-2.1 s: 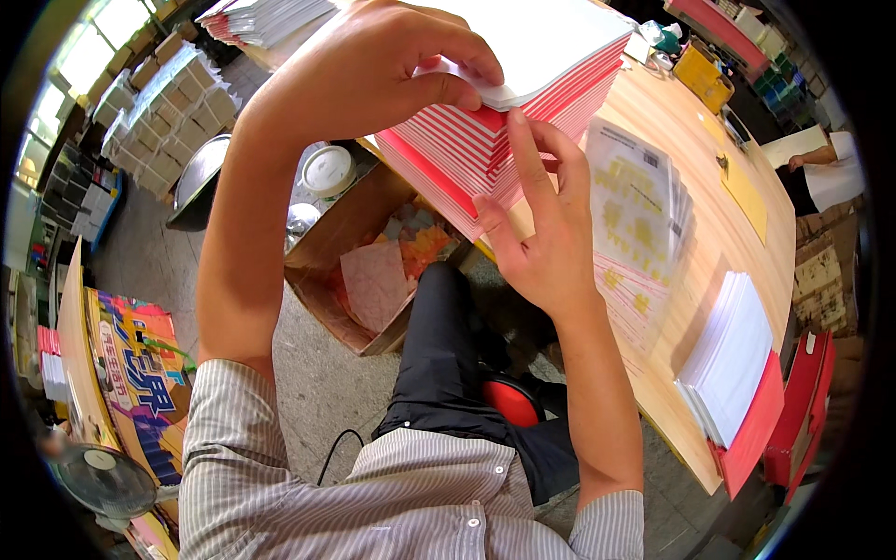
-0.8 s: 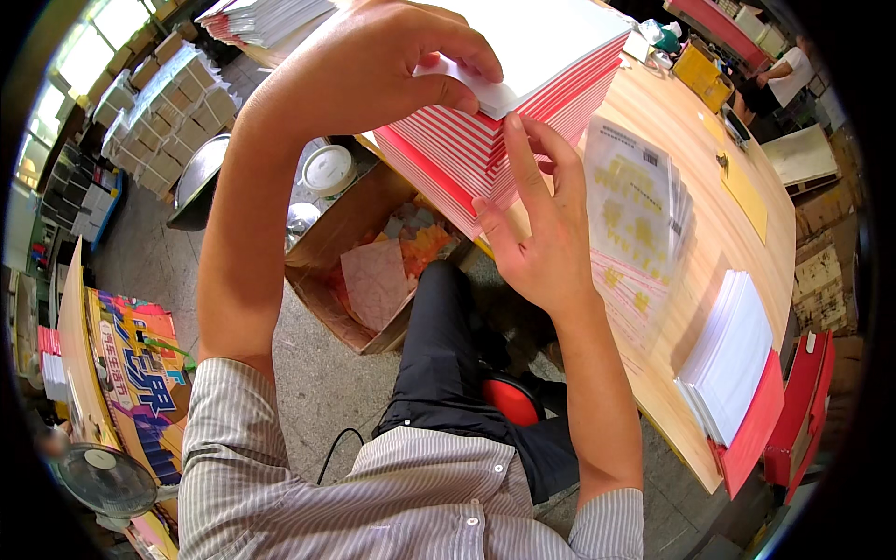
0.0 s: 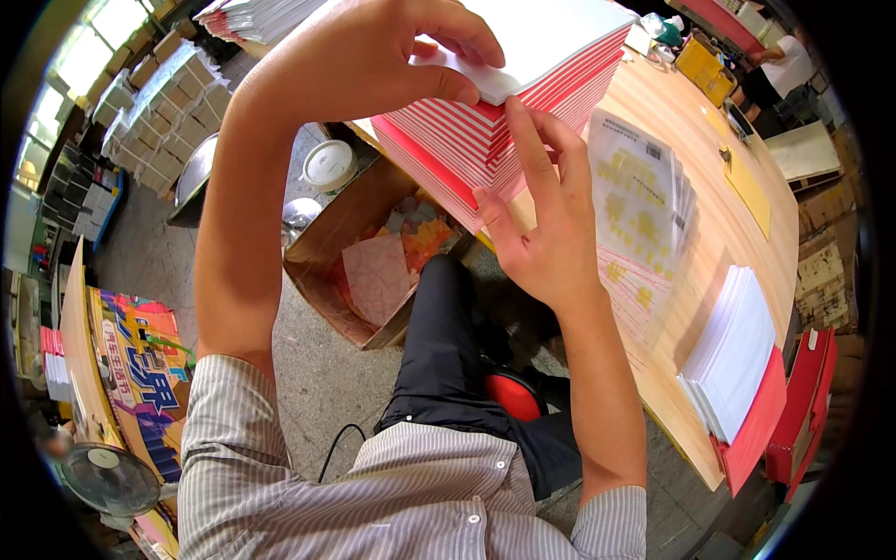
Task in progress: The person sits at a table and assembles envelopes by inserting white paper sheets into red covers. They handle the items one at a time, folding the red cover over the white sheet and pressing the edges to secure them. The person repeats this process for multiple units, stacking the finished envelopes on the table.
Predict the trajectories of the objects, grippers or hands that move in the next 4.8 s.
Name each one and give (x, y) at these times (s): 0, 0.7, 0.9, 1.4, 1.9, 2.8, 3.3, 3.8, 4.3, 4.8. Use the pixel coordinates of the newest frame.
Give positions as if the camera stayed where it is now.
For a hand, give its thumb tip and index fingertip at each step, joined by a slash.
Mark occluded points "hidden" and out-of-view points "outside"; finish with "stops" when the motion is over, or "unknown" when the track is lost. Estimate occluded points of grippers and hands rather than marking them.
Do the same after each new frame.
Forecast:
bunch of white paper sheets: (529, 22) (528, 22) (530, 22) (531, 22) (529, 23) (527, 16) (539, 4) outside outside outside
left hand: (462, 91)/(488, 62) (463, 92)/(487, 61) (468, 93)/(492, 61) (467, 90)/(495, 62) (463, 87)/(489, 61) (459, 81)/(485, 60) (459, 84)/(470, 62) (428, 60)/(456, 38) (431, 29)/(428, 9) unknown
right hand: (490, 191)/(509, 105) (489, 192)/(509, 103) (488, 192)/(508, 103) (494, 194)/(506, 105) (492, 191)/(505, 107) (470, 167)/(503, 89) (454, 178)/(501, 95) (465, 176)/(495, 89) (564, 361)/(605, 320) (634, 426)/(663, 409)

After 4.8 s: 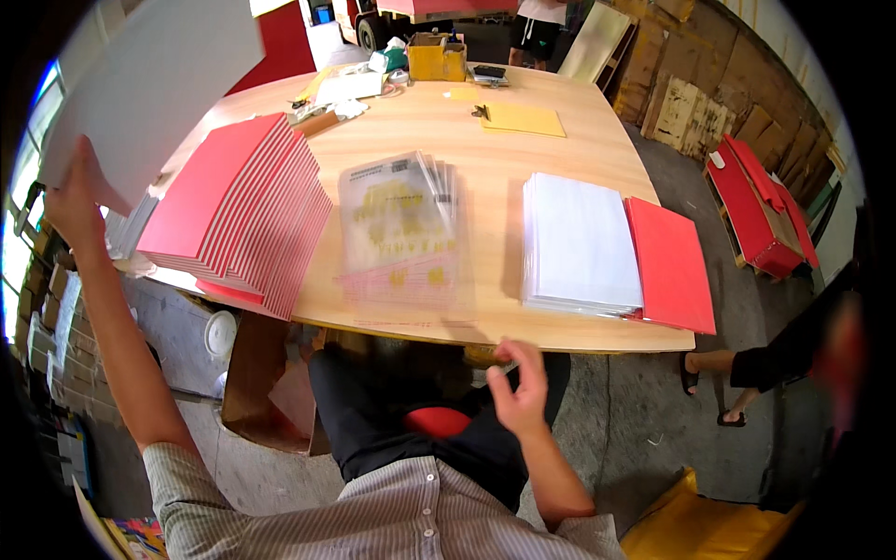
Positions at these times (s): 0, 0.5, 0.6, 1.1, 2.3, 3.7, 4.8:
bunch of white paper sheets: (151, 87) (412, 313) (421, 336) (421, 269) (490, 344) (492, 413) (510, 415)
clear plastic bag with yellow print: (393, 228) (393, 228) (393, 228) (393, 228) (393, 228) (387, 240) (398, 258)
left hand: (77, 141)/(70, 149) (318, 302)/(317, 288) (339, 325)/(338, 312) (353, 262)/(350, 244) (374, 282)/(376, 265) (400, 317)/(401, 307) (424, 355)/(429, 347)
right hand: (488, 369)/(499, 338) (542, 381)/(523, 315) (513, 374)/(516, 332) (483, 296)/(491, 274) (563, 384)/(573, 359) (549, 447)/(558, 427) (558, 454)/(568, 436)

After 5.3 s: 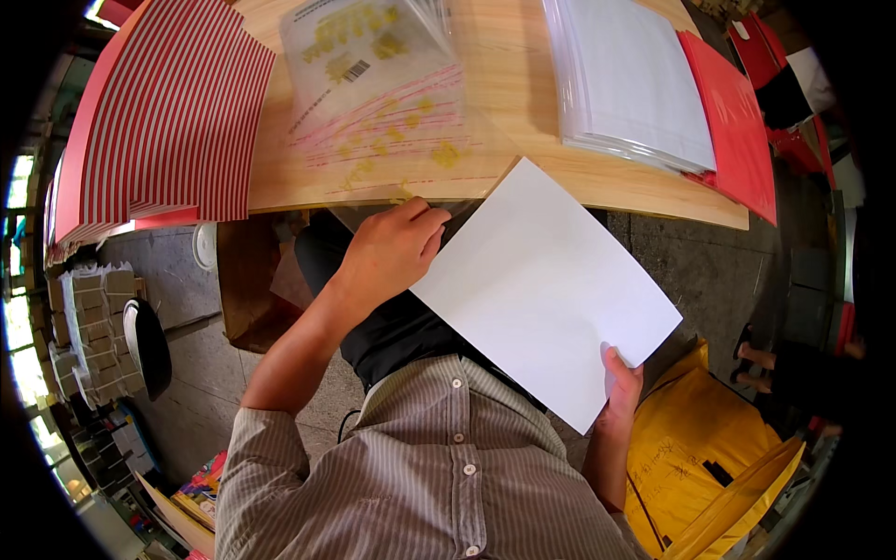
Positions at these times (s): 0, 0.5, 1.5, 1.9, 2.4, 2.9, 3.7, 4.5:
clear plastic bag with yellow print: (385, 106) (389, 111) (392, 122) (395, 122) (395, 125) (396, 132) (384, 151) (391, 164)
left hand: (437, 230)/(442, 220) (435, 238)/(435, 234) (439, 248)/(443, 238) (443, 248)/(449, 237) (428, 252)/(441, 237) (424, 273)/(440, 257) (419, 282)/(435, 263) (443, 298)/(437, 267)

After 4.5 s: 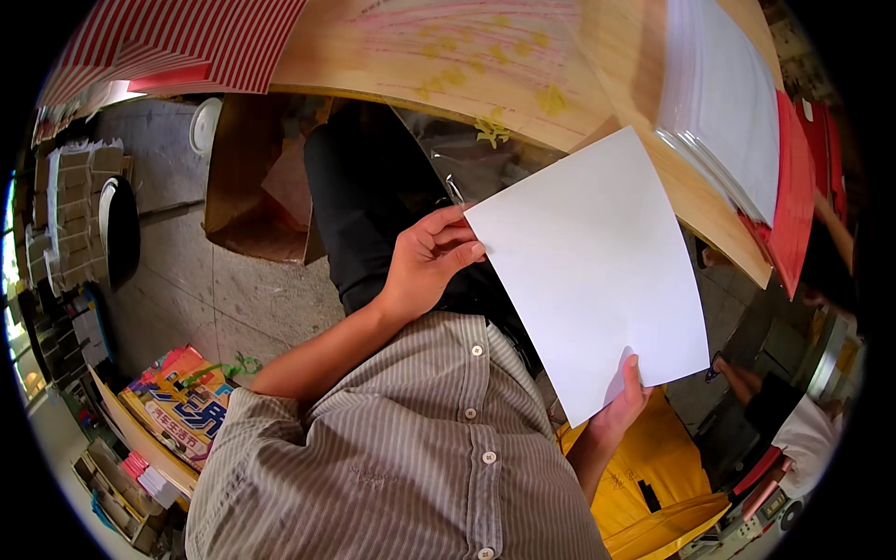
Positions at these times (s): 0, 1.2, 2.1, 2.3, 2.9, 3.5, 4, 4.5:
bunch of white paper sheets: (599, 273) (557, 248) (566, 247) (570, 235) (559, 209) (569, 128) (543, 117) (552, 79)
clear plastic bag with yellow print: (469, 77) (478, 73) (508, 102) (520, 109) (515, 102) (546, 77) (528, 76) (549, 72)
left hand: (477, 245)/(478, 208) (536, 217)/(536, 197) (506, 212)/(532, 210) (529, 233)/(547, 230) (512, 206)/(539, 202) (548, 222)/(549, 197) (523, 192)/(529, 180) (518, 185)/(531, 168)
right hand: (629, 356)/(642, 334) (607, 339)/(614, 307) (609, 337)/(611, 311) (611, 323)/(617, 299) (603, 314)/(605, 292) (597, 240)/(594, 221) (571, 229)/(566, 212) (569, 185)/(565, 165)

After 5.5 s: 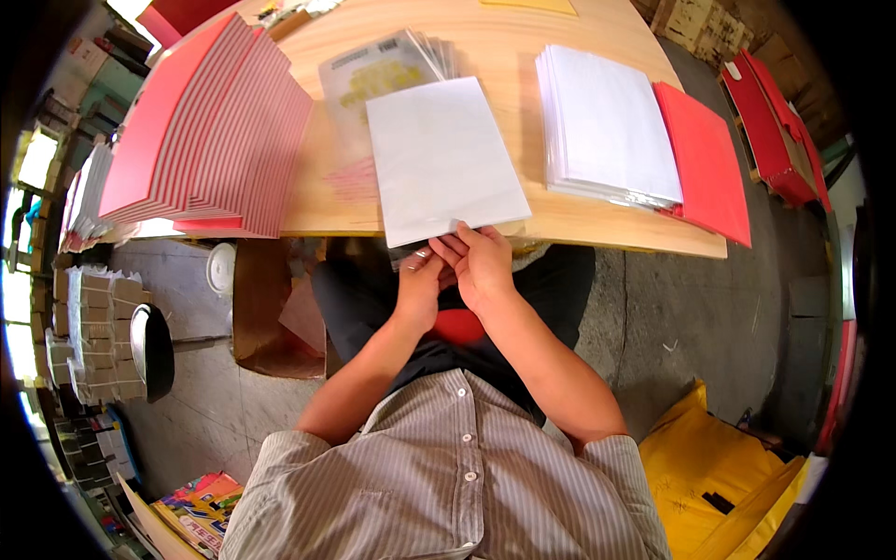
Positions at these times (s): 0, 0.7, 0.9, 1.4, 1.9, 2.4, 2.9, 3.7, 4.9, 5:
thin adhesive backing strip: hidden (464, 257) (449, 260) (417, 259) (419, 259) (419, 259) (467, 270) (255, 318) hidden hidden
left hand: (442, 248)/(453, 244) (388, 251)/(398, 253) (376, 245)/(386, 246) (495, 276)/(500, 260) (499, 262)/(510, 254) (496, 260)/(509, 256) (439, 288)/(446, 283) (273, 336)/(271, 339) (309, 289)/(297, 259) (357, 284)/(348, 249)
right hand: (462, 224)/(459, 220) (526, 247)/(520, 249) (514, 261)/(506, 260) (532, 249)/(512, 251) (528, 247)/(512, 256) (521, 245)/(510, 251) (527, 246)/(516, 250) (553, 245)/(546, 248) (542, 254)/(533, 257) (540, 253)/(532, 257)

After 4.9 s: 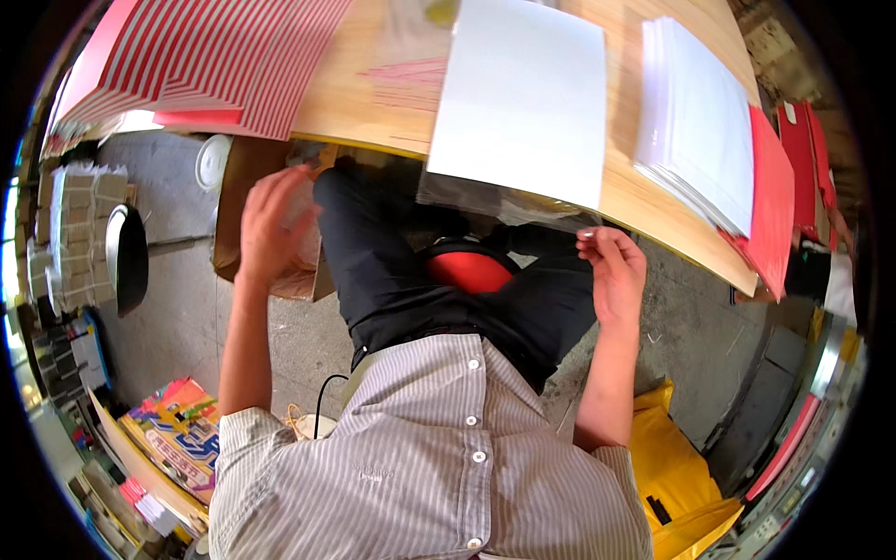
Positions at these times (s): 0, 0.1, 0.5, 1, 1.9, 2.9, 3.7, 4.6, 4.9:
bunch of white paper sheets: (522, 98) (522, 98) (527, 93) (524, 93) (523, 94) (530, 90) (528, 91) (538, 79) (720, 119)
clear plastic bag with yellow print: (521, 104) (521, 104) (525, 97) (523, 93) (523, 94) (529, 90) (527, 91) (537, 79) (719, 119)
left hand: (314, 207)/(306, 169) (380, 213)/(380, 168) (445, 180)/(449, 173) (444, 160)/(443, 152) (449, 150)/(437, 146) (497, 202)/(515, 163) (437, 185)/(453, 151) (443, 162)/(449, 138) (450, 147)/(458, 112)
right hand: (605, 233)/(593, 232) (604, 232)/(593, 232) (579, 238)/(605, 208) (586, 195)/(591, 191) (593, 180)/(600, 186) (542, 210)/(543, 175) (591, 217)/(599, 191) (565, 143)/(567, 123) (743, 220)/(742, 200)

